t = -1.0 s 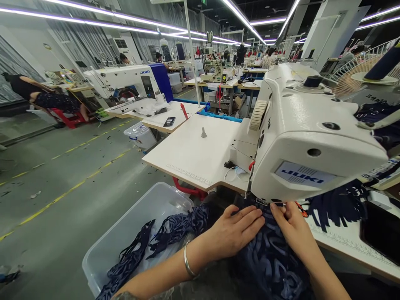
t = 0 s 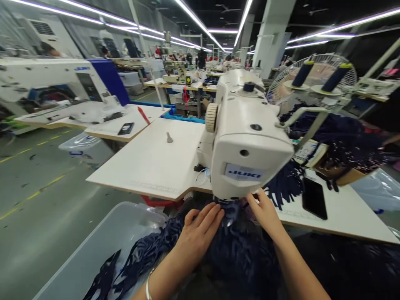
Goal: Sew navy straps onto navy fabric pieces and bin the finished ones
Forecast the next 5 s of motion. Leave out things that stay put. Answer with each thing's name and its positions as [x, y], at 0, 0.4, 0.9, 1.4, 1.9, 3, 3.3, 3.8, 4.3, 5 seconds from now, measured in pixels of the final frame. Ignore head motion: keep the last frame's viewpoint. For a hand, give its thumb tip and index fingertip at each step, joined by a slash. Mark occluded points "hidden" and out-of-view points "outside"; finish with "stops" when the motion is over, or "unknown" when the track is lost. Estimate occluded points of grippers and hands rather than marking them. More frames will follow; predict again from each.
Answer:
navy patterned fabric piece: [238, 248] [244, 255] [248, 256] [245, 259] [240, 260] [238, 254] [240, 254] [242, 249] [242, 249] [240, 247]
navy strap: hidden [273, 188] [327, 198] [255, 199] [250, 200] [241, 203] [238, 204] hidden hidden hidden
left hand: [216, 229]/[225, 212] [217, 227]/[227, 212] [222, 228]/[228, 217] [241, 289]/[232, 220] [225, 236]/[234, 225] [226, 236]/[236, 223] [232, 237]/[235, 223] [233, 233]/[233, 214] [236, 231]/[233, 212] [236, 231]/[229, 212]
right hand: [248, 194]/[245, 194] [273, 185]/[277, 189] [341, 204]/[335, 209] [245, 203]/[247, 201] [238, 203]/[246, 209] [234, 203]/[238, 203] [238, 201]/[236, 194] [235, 198]/[229, 192] [232, 196]/[228, 187] [232, 197]/[229, 188]

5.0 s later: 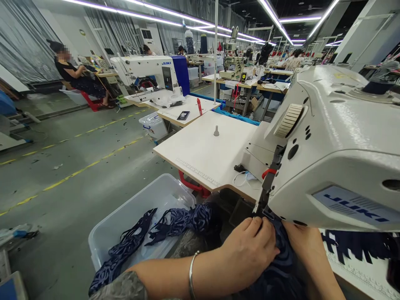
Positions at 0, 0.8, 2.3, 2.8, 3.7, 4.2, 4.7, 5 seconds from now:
navy patterned fabric piece: [280, 271] [281, 275] [232, 237] [237, 239] [270, 294] outside outside outside
navy strap: hidden hidden hidden [184, 191] [258, 240] [261, 246] [268, 254] [269, 259]
left hand: [280, 252]/[274, 227] [278, 252]/[279, 232] [217, 224]/[202, 229] [190, 190]/[190, 189] [269, 247]/[274, 237] [265, 250]/[268, 250] [263, 263]/[271, 258] [264, 265]/[269, 269]

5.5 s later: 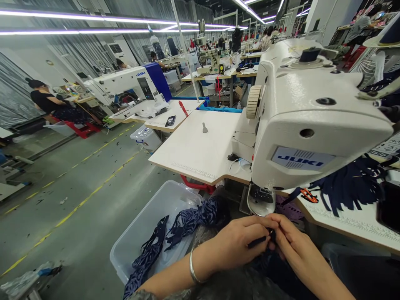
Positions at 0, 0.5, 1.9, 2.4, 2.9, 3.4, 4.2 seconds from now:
navy patterned fabric piece: [275, 271] [273, 259] [270, 265] [271, 265] [271, 265] [268, 251] [273, 244]
navy strap: [260, 241] [253, 221] [282, 227] [283, 234] [277, 218] [275, 197] [266, 193]
left hand: [268, 243]/[274, 247] [269, 228]/[270, 223] [270, 230]/[263, 227] [265, 232]/[263, 238] [267, 226]/[256, 223] [255, 220]/[259, 208] [264, 216]/[266, 202]
right hand: [274, 226]/[264, 221] [286, 227]/[283, 222] [273, 225]/[276, 225] [275, 231]/[280, 234] [270, 222]/[271, 218] [266, 201]/[271, 198] [271, 187]/[267, 185]

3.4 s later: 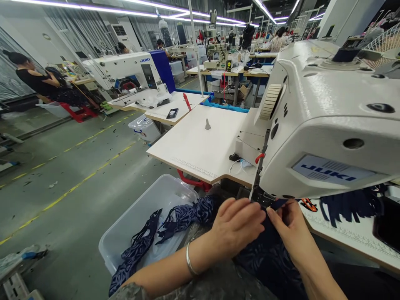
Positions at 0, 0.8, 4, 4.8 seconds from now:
navy patterned fabric piece: [269, 258] [273, 251] [272, 265] [276, 250]
navy strap: [279, 203] [269, 198] hidden hidden
left hand: [257, 226]/[264, 214] [266, 222]/[270, 207] [217, 220]/[219, 221] [270, 254]/[259, 245]
right hand: [269, 207]/[273, 203] [274, 192]/[269, 189] [284, 250]/[280, 249] [282, 221]/[283, 234]

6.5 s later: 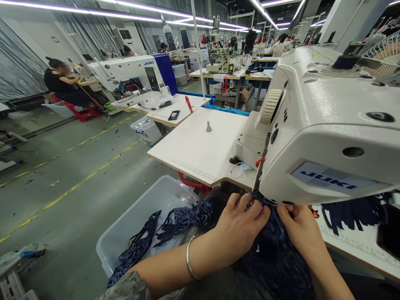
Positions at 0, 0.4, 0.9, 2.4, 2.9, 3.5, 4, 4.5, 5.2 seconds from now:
navy patterned fabric piece: [272, 257] [274, 255] [273, 254] [275, 253] [276, 253] [273, 249] [275, 248] [280, 260] [280, 267]
left hand: [257, 219]/[266, 208] [259, 219]/[266, 207] [257, 218]/[265, 206] [264, 232]/[273, 215] [263, 228]/[271, 211] [255, 221]/[263, 208] [250, 219]/[267, 209] [280, 251]/[268, 225] [264, 216]/[257, 221]
right hand: [277, 203]/[284, 214] [277, 203]/[284, 214] [275, 204]/[282, 216] [276, 204]/[280, 205] [276, 204]/[279, 207] [279, 199]/[276, 198] [286, 217]/[270, 224] [288, 230]/[275, 230] [326, 205]/[332, 214]

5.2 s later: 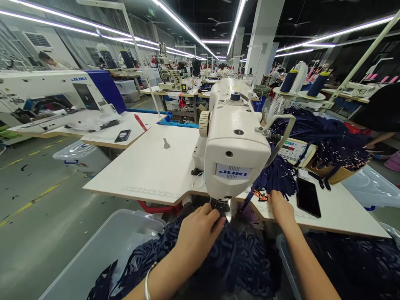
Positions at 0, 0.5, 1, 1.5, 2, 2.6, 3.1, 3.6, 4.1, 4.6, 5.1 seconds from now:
navy patterned fabric piece: [238, 258] [239, 259] [233, 257] [235, 253] [238, 248] [231, 250] [231, 248] [227, 251] [231, 252] [235, 250] [232, 246]
navy strap: [274, 188] [246, 200] [238, 202] [239, 201] [240, 200] [228, 203] stops
left hand: [221, 218]/[217, 225] [230, 229]/[227, 222] [219, 224]/[226, 219] [215, 225]/[229, 221] [219, 228]/[229, 220] [220, 223]/[225, 211] [220, 225]/[225, 210] [223, 226]/[221, 213] [224, 228]/[226, 212] [225, 224]/[228, 211] [223, 223]/[225, 210]
right hand: [266, 191]/[271, 197] [240, 204]/[241, 204] [230, 206]/[232, 205] [231, 206]/[232, 204] [231, 199]/[233, 199] [225, 192]/[222, 191] [224, 192]/[221, 188] [221, 192]/[218, 188] [225, 193]/[221, 187] [225, 193]/[222, 188] [233, 199]/[232, 193]

